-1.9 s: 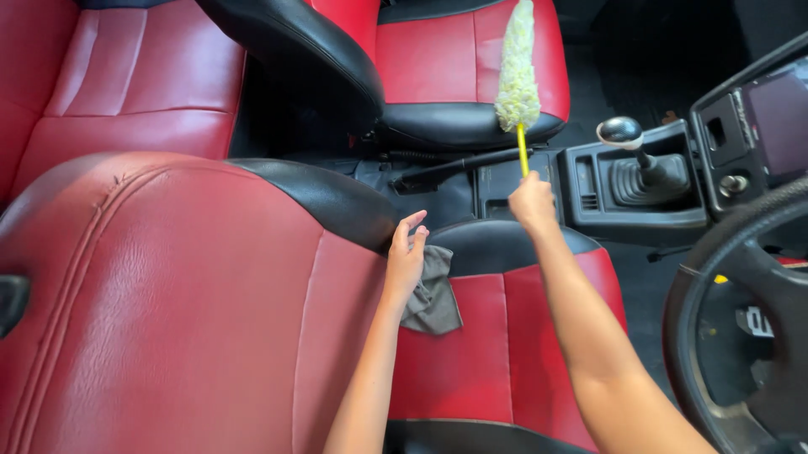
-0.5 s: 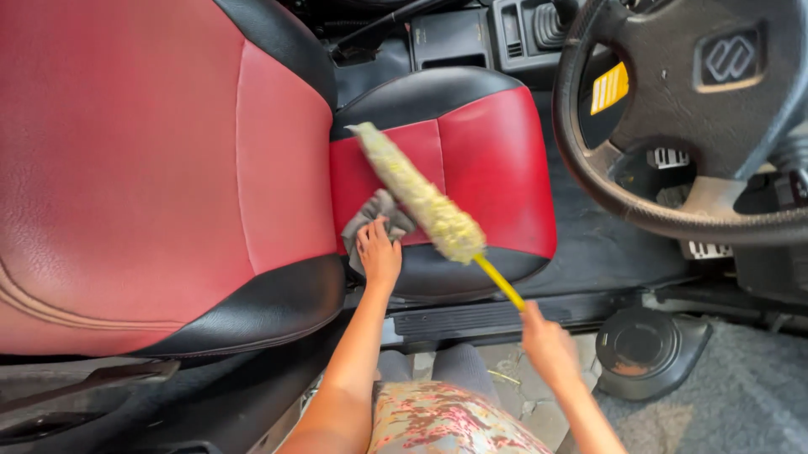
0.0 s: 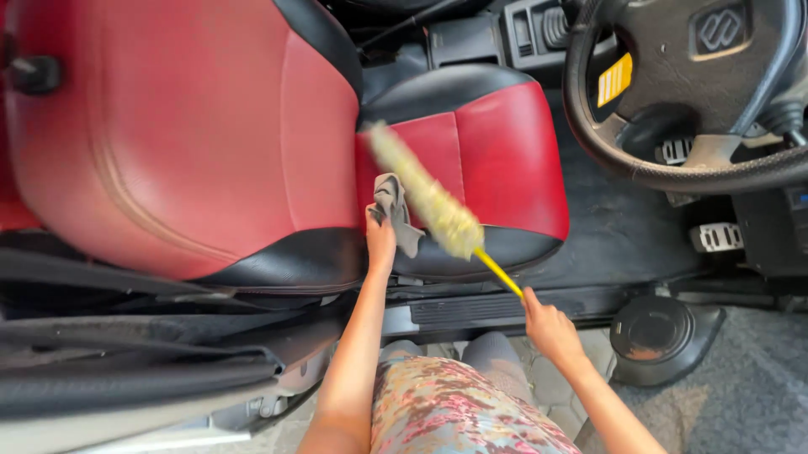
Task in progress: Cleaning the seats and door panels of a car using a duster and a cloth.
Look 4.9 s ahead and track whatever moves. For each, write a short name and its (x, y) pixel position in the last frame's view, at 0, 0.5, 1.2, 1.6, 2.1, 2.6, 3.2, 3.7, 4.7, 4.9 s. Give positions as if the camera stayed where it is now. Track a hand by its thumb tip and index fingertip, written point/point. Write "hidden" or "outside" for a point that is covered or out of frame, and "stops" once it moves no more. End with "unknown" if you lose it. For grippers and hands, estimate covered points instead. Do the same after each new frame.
fluffy duster with yellow handle: (444, 217) (408, 187) (188, 98) (275, 61) (141, 8) (328, 115) (304, 153) (196, 184) (288, 68) outside
gray cleaning cloth: (395, 214) (200, 182) (58, 203) (46, 184) outside (23, 135) (178, 237) (171, 239) (108, 180) (65, 135)
left hand: (386, 206)/(384, 204) (235, 198)/(179, 188) (152, 211)/(25, 210) (144, 182)/(9, 194) (57, 120)/outside (98, 171)/outside (230, 233)/(170, 224) (235, 233)/(209, 221) (176, 187)/(85, 155) (146, 158)/(22, 111)
right hand: (525, 306)/(528, 292) (472, 269)/(477, 267) (297, 236)/(307, 248) (332, 193)/(339, 206) (296, 139)/(304, 159) (336, 203)/(338, 211) (354, 275)/(359, 280) (327, 299)/(328, 289) (344, 204)/(347, 209) (266, 148)/(264, 156)

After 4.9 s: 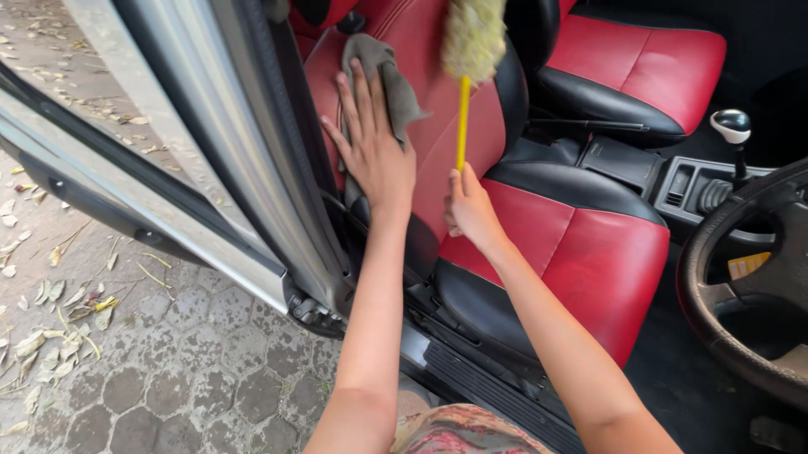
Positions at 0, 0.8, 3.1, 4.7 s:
fluffy duster with yellow handle: (472, 50) (464, 77) (520, 296) (604, 328)
gray cleaning cloth: (379, 95) (387, 95) (428, 133) hidden
left hand: (390, 134)/(368, 68) (383, 133)/(373, 62) (430, 132)/(432, 119) unknown
right hand: (451, 176)/(444, 181) (457, 214)/(455, 215) (550, 413)/(556, 414) (594, 440)/(606, 418)

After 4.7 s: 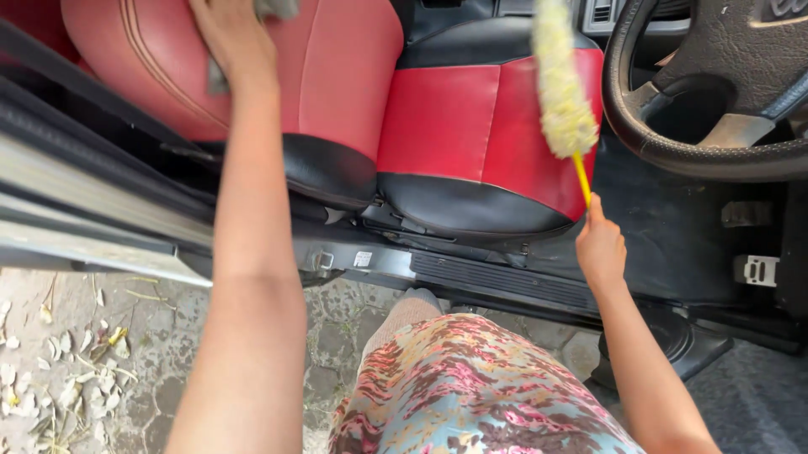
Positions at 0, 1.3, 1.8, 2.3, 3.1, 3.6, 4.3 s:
fluffy duster with yellow handle: (566, 111) (557, 100) (429, 169) (558, 97) (580, 104) (594, 97) (589, 101)
gray cleaning cloth: hidden (252, 39) (331, 98) (299, 5) (358, 10) (394, 13) (352, 72)
right hand: (584, 219)/(590, 195) (588, 207)/(589, 188) (514, 260)/(510, 227) (554, 207)/(563, 190) (557, 213)/(568, 206) (587, 206)/(594, 203) (600, 212)/(606, 208)

